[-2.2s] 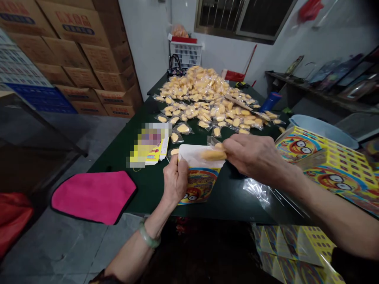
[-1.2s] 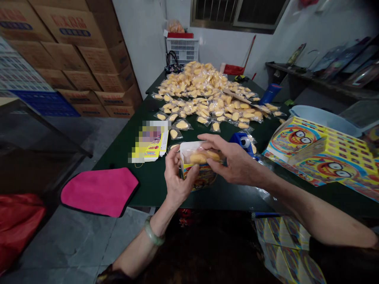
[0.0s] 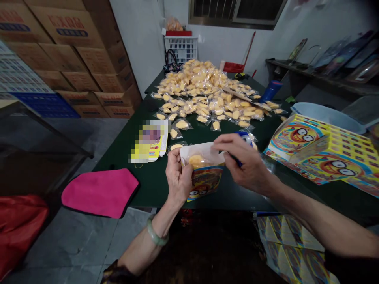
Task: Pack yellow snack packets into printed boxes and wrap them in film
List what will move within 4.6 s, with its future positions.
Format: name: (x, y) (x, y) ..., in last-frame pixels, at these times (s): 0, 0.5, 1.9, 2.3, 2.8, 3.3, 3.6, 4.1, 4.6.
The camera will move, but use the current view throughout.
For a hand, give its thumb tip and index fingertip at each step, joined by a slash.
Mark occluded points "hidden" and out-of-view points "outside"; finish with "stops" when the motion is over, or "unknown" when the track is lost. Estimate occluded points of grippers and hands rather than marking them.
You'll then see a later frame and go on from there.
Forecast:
printed yellow snack box: (203, 175) (199, 171) (209, 181) (210, 182) (211, 186) (216, 189) (215, 190) (211, 186) (211, 180)
left hand: (191, 166)/(187, 153) (190, 164)/(186, 153) (193, 168)/(194, 164) (193, 169)/(199, 167) (199, 168)/(204, 165) (200, 186)/(211, 184) (199, 190)/(209, 184) (201, 183)/(198, 187) (205, 183)/(200, 186)
right hand: (222, 159)/(207, 158) (203, 187)/(197, 173) (224, 164)/(220, 165) (227, 167)/(221, 164) (228, 170)/(222, 169) (227, 194)/(226, 186) (223, 193)/(224, 181) (211, 191)/(216, 183) (212, 186)/(216, 181)

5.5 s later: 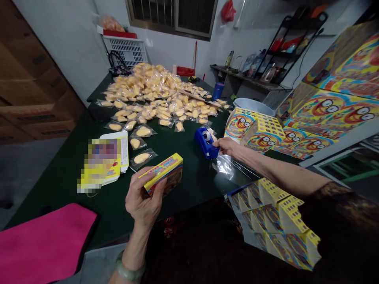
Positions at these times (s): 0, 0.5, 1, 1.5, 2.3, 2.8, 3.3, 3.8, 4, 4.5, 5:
printed yellow snack box: (164, 175) (163, 174) (164, 173) (164, 173) (163, 176) (164, 178) (165, 173) (163, 177) (163, 174) (167, 175) (204, 148)
left hand: (164, 179)/(155, 175) (164, 178)/(154, 174) (163, 177)/(154, 172) (163, 177)/(155, 172) (166, 178)/(156, 180) (167, 180)/(159, 183) (163, 177)/(170, 162) (161, 174)/(167, 159) (164, 176)/(168, 162) (168, 170)/(167, 162) (186, 169)/(166, 144)

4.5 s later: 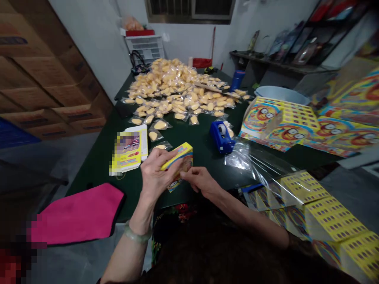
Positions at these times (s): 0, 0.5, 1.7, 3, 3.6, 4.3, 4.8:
printed yellow snack box: (179, 164) (217, 140) hidden hidden hidden hidden hidden
printed yellow snack box: (128, 151) hidden (130, 150) (135, 157) (172, 163) stops
left hand: (180, 159)/(179, 152) (197, 159)/(179, 136) (143, 153)/(124, 147) (161, 198)/(162, 165) (175, 175)/(174, 160) (173, 175)/(157, 158) (158, 159)/(155, 150)
right hand: (179, 173)/(189, 181) (243, 143)/(239, 138) (243, 106)/(248, 94) (145, 179)/(160, 173) (196, 166)/(192, 162) (185, 159)/(182, 153) (186, 150)/(182, 147)

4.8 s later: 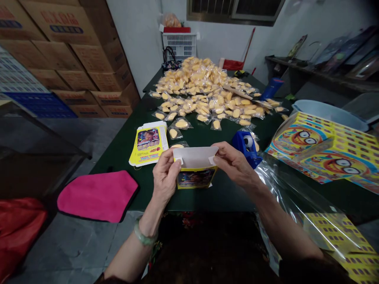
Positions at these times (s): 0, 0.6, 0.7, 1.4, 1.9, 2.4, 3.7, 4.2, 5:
left hand: (181, 161)/(179, 150) (175, 170)/(186, 167) (185, 169)/(186, 166) (179, 175)/(190, 168) (192, 172)/(191, 168) (197, 169)/(188, 162) (196, 166)/(187, 161) (199, 170)/(191, 169) (197, 172)/(206, 164)
right hand: (213, 158)/(208, 154) (214, 160)/(211, 160) (214, 161)/(210, 158) (215, 174)/(210, 166) (211, 170)/(209, 168) (257, 153)/(256, 156) unknown

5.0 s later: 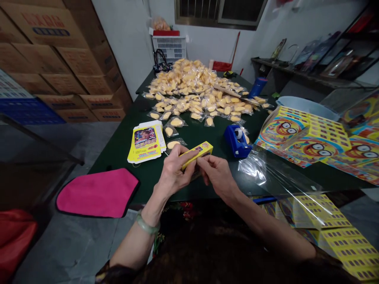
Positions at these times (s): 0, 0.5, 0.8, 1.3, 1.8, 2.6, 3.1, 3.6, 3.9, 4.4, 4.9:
printed yellow snack box: (196, 158) (189, 162) (196, 170) (191, 176) (201, 154) (149, 164) (164, 155) (192, 153) (193, 157) (194, 165) (166, 162)
wrapped yellow snack packets: (176, 122) (176, 122) (176, 122) (176, 122) (176, 122) (175, 125) (204, 134) (219, 127) (215, 145) (216, 156) hidden
left hand: (193, 160)/(201, 152) (187, 145)/(184, 142) (183, 147)/(181, 147) (180, 150)/(179, 155) (178, 147)/(176, 145) (160, 178)/(133, 156) (174, 169)/(150, 146) (189, 172)/(179, 144) (192, 175)/(184, 146) (190, 180)/(183, 153) (179, 169)/(156, 150)
right hand: (197, 158)/(202, 169) (206, 177)/(204, 165) (214, 184)/(207, 176) (212, 190)/(204, 187) (224, 166)/(220, 159) (173, 118)/(178, 118) (202, 131)/(207, 127) (218, 124)/(222, 116) (207, 141)/(207, 136) (197, 147)/(206, 148) (153, 149)/(144, 125)

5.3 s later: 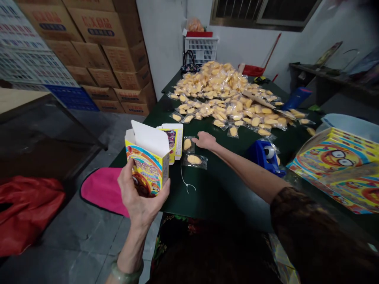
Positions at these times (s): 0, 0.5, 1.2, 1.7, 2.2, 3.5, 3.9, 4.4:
printed yellow snack box: (148, 162) (155, 167) (160, 166) (160, 165) (165, 165) (202, 158) (210, 164) (210, 166)
wrapped yellow snack packet: (194, 159) (194, 159) (205, 148) (208, 148) (199, 147) (221, 147) hidden hidden
wrapped yellow snack packet: (187, 144) (187, 144) (187, 144) (187, 144) (188, 144) (207, 143) hidden hidden
left hand: (167, 179)/(132, 159) (171, 182)/(141, 162) (173, 185)/(145, 161) (172, 184)/(146, 161) (176, 182)/(151, 160) (214, 174)/(187, 154) (198, 154)/(191, 143) (197, 156)/(191, 149)
right hand: (192, 138)/(197, 139) (196, 150)/(199, 149) (208, 147)/(208, 146) (201, 145)/(205, 143) (192, 141)/(197, 138) (216, 148)/(211, 146) (216, 158)/(208, 161) (222, 181)/(216, 166)

